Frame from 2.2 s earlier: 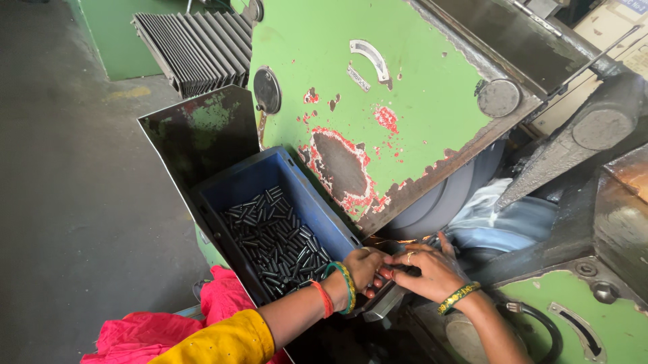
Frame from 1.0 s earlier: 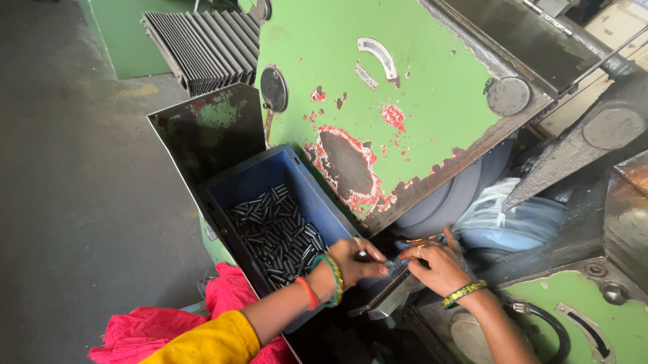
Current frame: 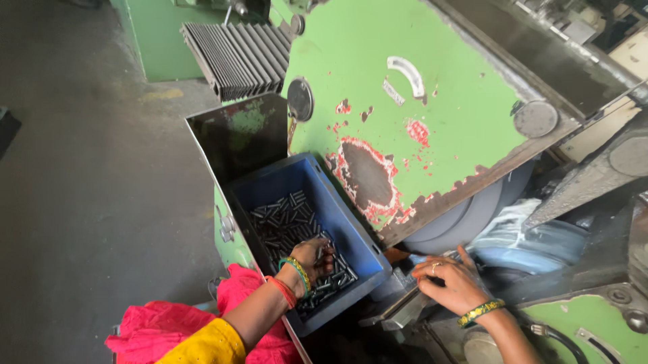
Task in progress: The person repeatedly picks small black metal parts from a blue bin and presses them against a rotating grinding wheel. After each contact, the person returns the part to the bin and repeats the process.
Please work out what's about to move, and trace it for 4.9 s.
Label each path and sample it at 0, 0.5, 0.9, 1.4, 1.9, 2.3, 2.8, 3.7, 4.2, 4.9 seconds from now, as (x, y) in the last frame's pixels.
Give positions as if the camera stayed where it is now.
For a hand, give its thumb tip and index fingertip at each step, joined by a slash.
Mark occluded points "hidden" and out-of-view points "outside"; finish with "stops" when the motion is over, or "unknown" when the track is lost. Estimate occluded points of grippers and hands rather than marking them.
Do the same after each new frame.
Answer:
handful of small metal pins: (324, 256) (375, 263) (389, 281) (386, 280) (381, 283) (386, 283) (393, 282) hidden hidden hidden
left hand: (328, 241)/(331, 245) (375, 270)/(383, 258) (410, 291)/(405, 284) (387, 288)/(397, 265) (398, 291)/(400, 285) (401, 278)/(409, 279) (393, 286)/(399, 266) (410, 267)/(415, 280) (337, 255)/(325, 240) (286, 235)/(268, 213)

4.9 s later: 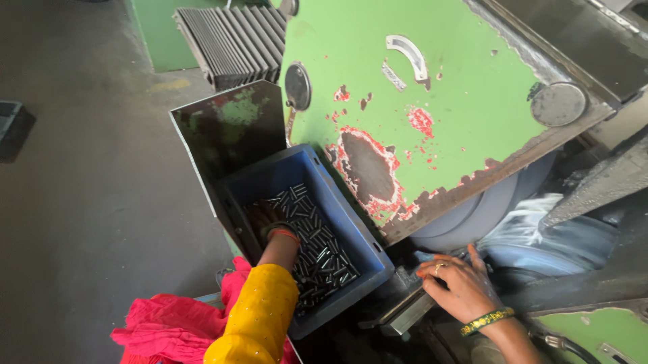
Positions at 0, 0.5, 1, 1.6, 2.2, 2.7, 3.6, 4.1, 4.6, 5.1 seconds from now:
handful of small metal pins: hidden hidden hidden hidden (333, 238) (390, 275) (325, 245) (390, 279) (392, 283) (376, 291)
left hand: (291, 230)/(273, 207) (296, 259)/(292, 217) (300, 254)/(293, 228) (307, 257)/(300, 246) (332, 224)/(339, 228) (398, 278)/(401, 276) (328, 231)/(332, 234) (407, 293)/(408, 283) (401, 268)/(409, 273) (395, 282)/(399, 273)

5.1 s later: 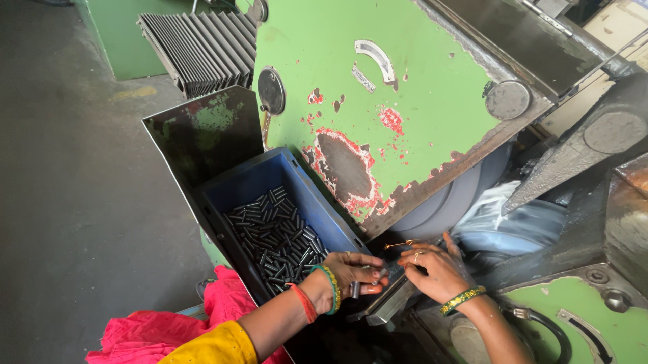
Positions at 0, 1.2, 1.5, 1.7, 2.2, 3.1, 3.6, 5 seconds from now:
handful of small metal pins: (359, 283) (376, 269) (372, 278) (388, 282) (372, 271) (389, 281) (376, 269) hidden
left hand: (376, 273)/(380, 265) (377, 276)/(381, 262) (391, 292)/(389, 284) (392, 278)/(398, 276) (371, 276)/(380, 260) (394, 283)/(396, 277) (375, 278)/(384, 261) (329, 259)/(320, 241)

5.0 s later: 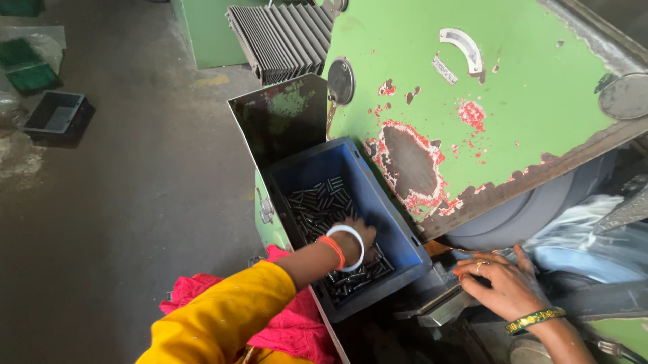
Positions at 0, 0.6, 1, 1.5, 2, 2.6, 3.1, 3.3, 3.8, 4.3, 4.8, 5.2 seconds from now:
handful of small metal pins: hidden hidden hidden hidden hidden hidden (377, 238) (368, 236) (380, 252) (404, 268) (419, 278) (431, 277)
left hand: (376, 255)/(368, 235) (356, 280)/(362, 255) (343, 280)/(351, 262) (331, 289)/(351, 268) (340, 291)/(353, 272) (339, 296)/(348, 282) (382, 238)/(385, 239) (376, 223)/(382, 225) (381, 239)/(394, 240) (418, 253)/(422, 265) (442, 288)/(440, 284) (456, 289)/(458, 282)

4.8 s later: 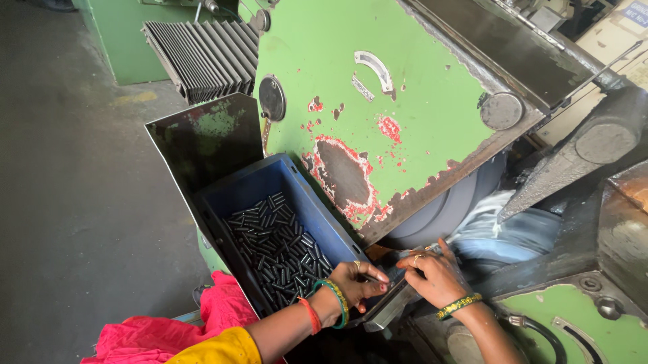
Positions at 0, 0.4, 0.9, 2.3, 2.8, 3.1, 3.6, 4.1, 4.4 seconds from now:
handful of small metal pins: (367, 280) (377, 277) (379, 283) (371, 283) (383, 282) (366, 272) (375, 277) (389, 282) hidden
left hand: (387, 286)/(386, 283) (400, 285)/(401, 278) (379, 279)/(382, 275) (393, 296)/(390, 289) (382, 289)/(396, 274) (369, 276)/(371, 262) (374, 285)/(378, 268) (387, 280)/(390, 281) (377, 291)/(390, 263)
right hand: (409, 274)/(402, 265) (410, 269)/(399, 264) (405, 281)/(399, 275) (409, 276)/(401, 270) (399, 287)/(398, 274) (404, 282)/(400, 274) (408, 280)/(401, 273) (407, 270)/(399, 270) (402, 285)/(397, 276)

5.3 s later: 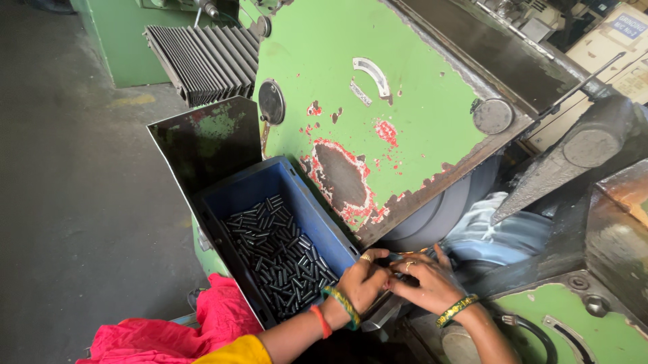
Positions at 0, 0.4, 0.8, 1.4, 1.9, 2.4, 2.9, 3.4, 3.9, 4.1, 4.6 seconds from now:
handful of small metal pins: hidden hidden hidden hidden hidden (304, 263) (319, 262) (368, 285) (359, 276) (322, 261) (340, 266)
left hand: (382, 271)/(383, 255) (334, 240)/(324, 234) (284, 296)/(283, 281) (272, 297)/(281, 280) (278, 296)/(280, 283) (317, 256)/(320, 257) (326, 257)/(330, 247) (393, 297)/(385, 287) (372, 254)/(375, 263) (315, 246)/(326, 249) (340, 269)/(345, 261)

